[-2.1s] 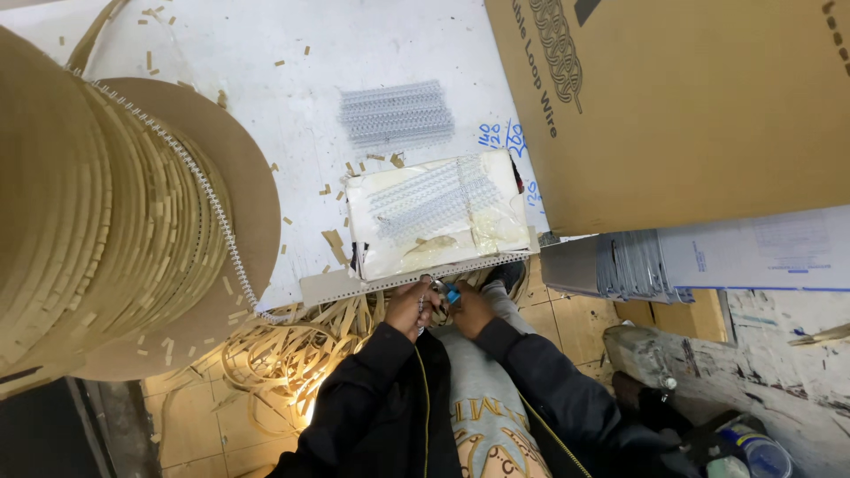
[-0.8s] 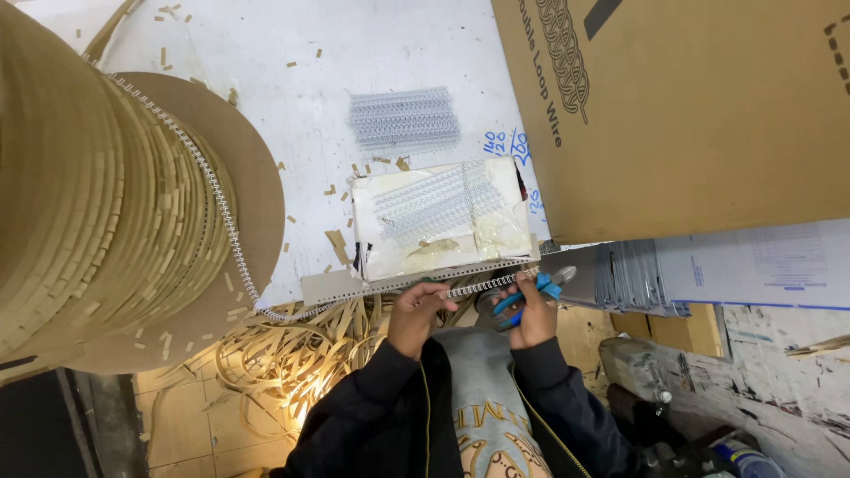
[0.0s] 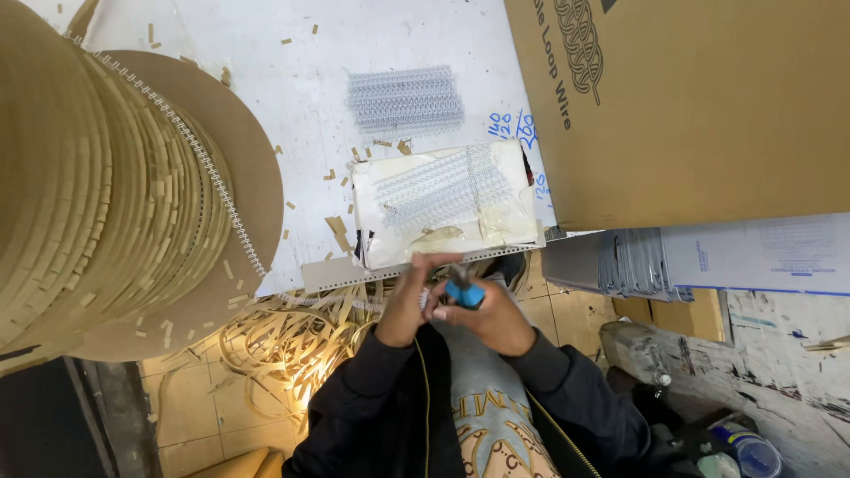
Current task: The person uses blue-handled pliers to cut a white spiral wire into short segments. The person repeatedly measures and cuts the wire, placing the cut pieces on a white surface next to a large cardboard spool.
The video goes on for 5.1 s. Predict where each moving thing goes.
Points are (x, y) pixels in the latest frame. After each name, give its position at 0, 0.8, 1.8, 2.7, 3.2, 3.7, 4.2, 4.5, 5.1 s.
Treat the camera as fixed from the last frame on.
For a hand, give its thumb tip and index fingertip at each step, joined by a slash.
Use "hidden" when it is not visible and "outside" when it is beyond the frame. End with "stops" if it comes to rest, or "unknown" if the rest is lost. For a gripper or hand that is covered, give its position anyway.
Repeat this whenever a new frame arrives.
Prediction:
blue-handled pliers: (464, 291) (539, 267) (539, 263) (454, 283) (452, 286) (460, 304) (534, 269) stops
long white spiral wire strand: (425, 300) (444, 291) (428, 305) (428, 307) (427, 307) (431, 312) (429, 309) (447, 303) (439, 309)
left hand: (423, 257)/(460, 261) (432, 303)/(423, 315) (429, 272)/(436, 286) (427, 273)/(428, 277) (434, 264)/(439, 271) (445, 264)/(451, 281) (436, 266)/(445, 269) (438, 274)/(439, 272) (437, 262)/(451, 272)
right hand: (436, 307)/(443, 293) (518, 251)/(520, 253) (522, 247)/(523, 251) (449, 294)/(455, 277) (440, 290)/(445, 289) (449, 313)/(454, 316) (515, 252)/(514, 259) (520, 245)/(517, 257) (522, 245)/(517, 256)

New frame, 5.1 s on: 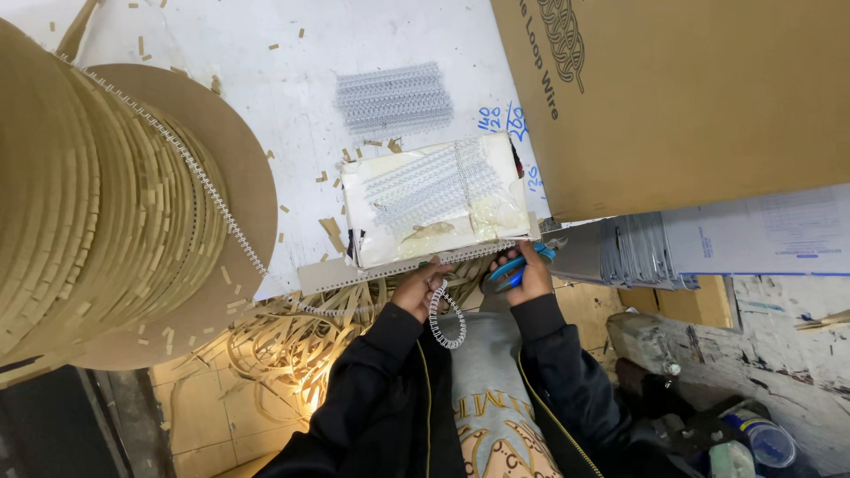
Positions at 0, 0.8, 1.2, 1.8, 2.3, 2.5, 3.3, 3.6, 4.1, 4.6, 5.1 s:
blue-handled pliers: (530, 258) (534, 256) (535, 255) (539, 255) (541, 254) (539, 256) (536, 257) (536, 262) (535, 239) (512, 233) (457, 301)
long white spiral wire strand: (440, 305) (452, 287) (451, 277) (455, 291) (449, 292) (448, 293) (451, 295) (453, 306) (424, 310) (428, 304) (432, 295)
short white wire segment: hidden hidden hidden hidden hidden hidden (480, 253) (481, 263) (461, 250) hidden hidden
left hand: (435, 258)/(450, 267) (435, 260)/(437, 267) (436, 262)/(439, 265) (435, 261)/(437, 266) (437, 264)/(435, 270) (437, 266)/(434, 270) (442, 264)/(447, 268) (444, 277)/(450, 279) (407, 262)/(428, 271) (403, 252)/(425, 247) (429, 285)/(438, 272)
right hand: (520, 238)/(516, 249) (525, 237)/(521, 248) (523, 236)/(520, 248) (528, 236)/(525, 248) (528, 239)/(528, 248) (528, 236)/(528, 248) (522, 241)/(521, 247) (521, 245)/(520, 254) (517, 226)/(509, 221) (487, 229)/(480, 214) (431, 314)/(436, 308)

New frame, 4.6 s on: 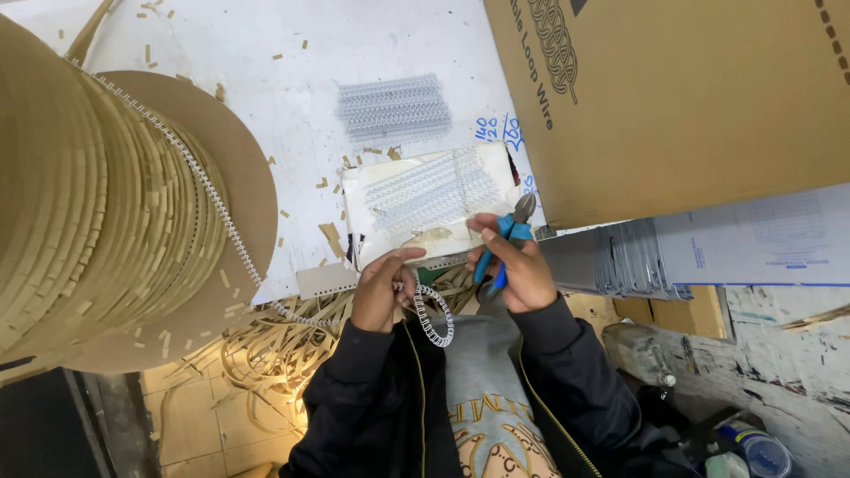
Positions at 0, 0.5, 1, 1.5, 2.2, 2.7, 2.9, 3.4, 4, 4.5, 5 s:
blue-handled pliers: (507, 239) (454, 306) (479, 294) (479, 328) (492, 296) (529, 280) (547, 281) (535, 274) (534, 268) (485, 290) (448, 289)
long white spiral wire strand: (425, 308) (429, 300) (456, 290) (448, 311) (457, 311) (462, 295) (464, 299) (454, 288) (427, 274) (422, 276) (422, 304)
left hand: (401, 256)/(422, 252) (426, 289)/(435, 277) (453, 313)/(463, 308) (459, 316)/(467, 304) (450, 311)/(452, 324) (438, 301)/(440, 323) (445, 301)/(451, 317) (447, 295)/(449, 307) (419, 278)/(425, 294) (422, 278)/(431, 290) (430, 272)/(439, 285)
right hand: (483, 234)/(477, 220) (427, 319)/(432, 312) (448, 298)/(456, 312) (459, 338)/(458, 337) (476, 314)/(477, 312) (508, 277)/(504, 273) (549, 258)/(534, 265) (526, 254)/(522, 259) (518, 251)/(518, 254) (468, 288)/(472, 298) (436, 293)/(445, 296)

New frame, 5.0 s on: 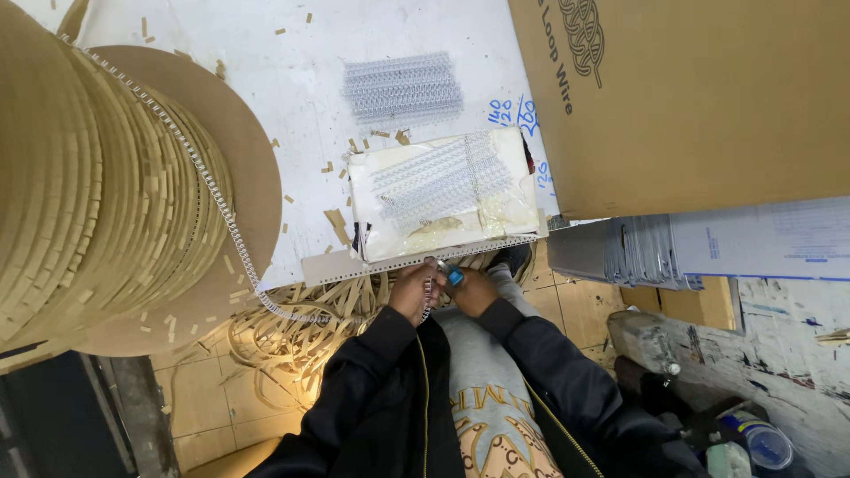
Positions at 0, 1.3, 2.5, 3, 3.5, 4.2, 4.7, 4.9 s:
blue-handled pliers: (454, 276) (551, 249) (436, 301) (442, 315) (441, 315) (452, 292) (438, 292) (448, 287)
long white spiral wire strand: (428, 292) (394, 280) (358, 359) (383, 366) (371, 358) (348, 350) (343, 341) (344, 337)
left hand: (436, 259)/(445, 273) (419, 260)/(424, 246) (436, 282)/(449, 274) (441, 304)/(449, 298) (439, 299)/(448, 296) (461, 287)/(460, 281) (462, 295)/(446, 314) (437, 293)/(444, 308)
right hand: (442, 280)/(451, 283) (534, 234)/(520, 226) (539, 332)/(498, 278) unknown

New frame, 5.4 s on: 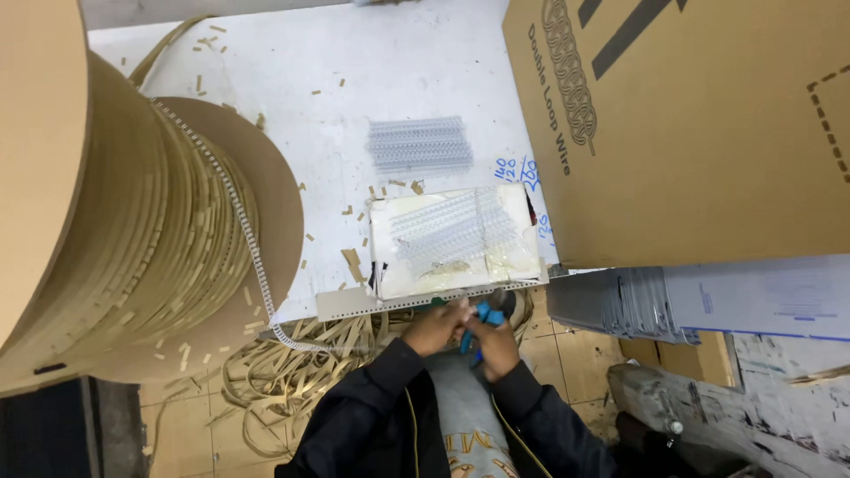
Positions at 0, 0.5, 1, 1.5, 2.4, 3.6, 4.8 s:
blue-handled pliers: (485, 316) (538, 306) (518, 311) (459, 322) (502, 315) (530, 283) (485, 349)
long white spiral wire strand: (398, 343) (452, 312) (435, 304) (432, 338) (439, 342) (411, 304) (458, 357)
short white wire segment: hidden hidden hidden hidden (493, 292) (461, 280) hidden
left hand: (464, 304)/(461, 328) (438, 324)/(432, 344) (435, 305)/(440, 325) (443, 308)/(450, 310) (455, 299)/(456, 307) (428, 289)/(435, 272) (483, 269)/(464, 206)
right hand: (458, 316)/(459, 319) (522, 286)/(527, 291) (503, 299)/(500, 316) (446, 332)/(452, 322) (487, 307)/(486, 319) (516, 268)/(502, 262) (459, 354)/(449, 357)

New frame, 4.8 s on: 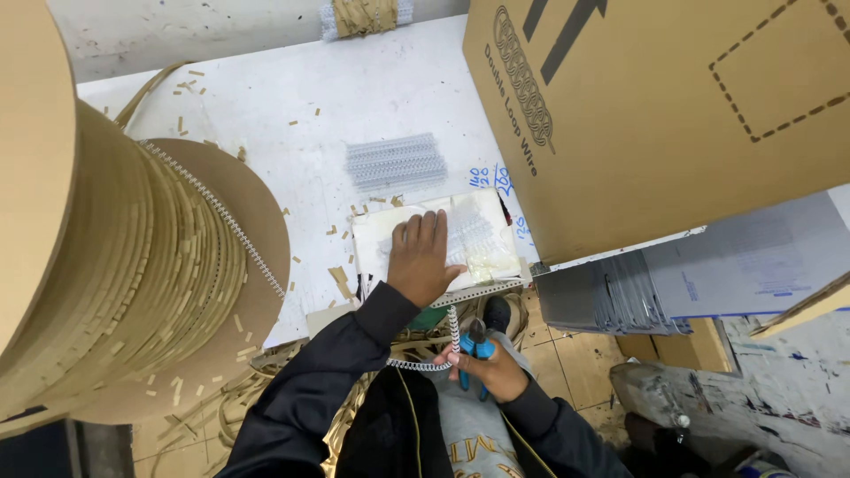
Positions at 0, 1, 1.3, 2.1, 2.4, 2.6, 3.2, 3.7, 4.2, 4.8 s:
blue-handled pliers: (474, 348) (496, 344) (496, 331) (494, 326) (493, 328) (493, 328) (496, 335) (515, 312) (507, 307) (519, 311)
long white spiral wire strand: (449, 358) (464, 354) (465, 342) (462, 338) (458, 343) (459, 342) (463, 346) (468, 324) stops
loose batch of cut wire segments: (438, 236) (400, 148) (400, 149) hidden hidden hidden hidden hidden hidden hidden
neat stack of cut wire segments: (396, 162) (396, 162) (396, 162) (401, 156) (400, 168) (399, 169) (397, 178) (403, 171) (373, 132) (370, 267)
left hand: (466, 271)/(442, 212) (387, 154)/(391, 146) (396, 156)/(403, 151) (418, 203)/(403, 131) (409, 194)/(407, 156) (406, 189)/(409, 160) (405, 197)/(422, 156) (403, 184)/(410, 162) (389, 132)/(350, 105) (342, 260)/(350, 222)
right hand: (450, 354)/(441, 360) (475, 351)/(470, 356) (476, 340)/(473, 341) (476, 332)/(470, 334) (474, 333)/(471, 337) (474, 333)/(470, 340) (476, 342)/(471, 345) (487, 312)/(480, 308) (484, 306)/(477, 303) (493, 309)/(488, 300)

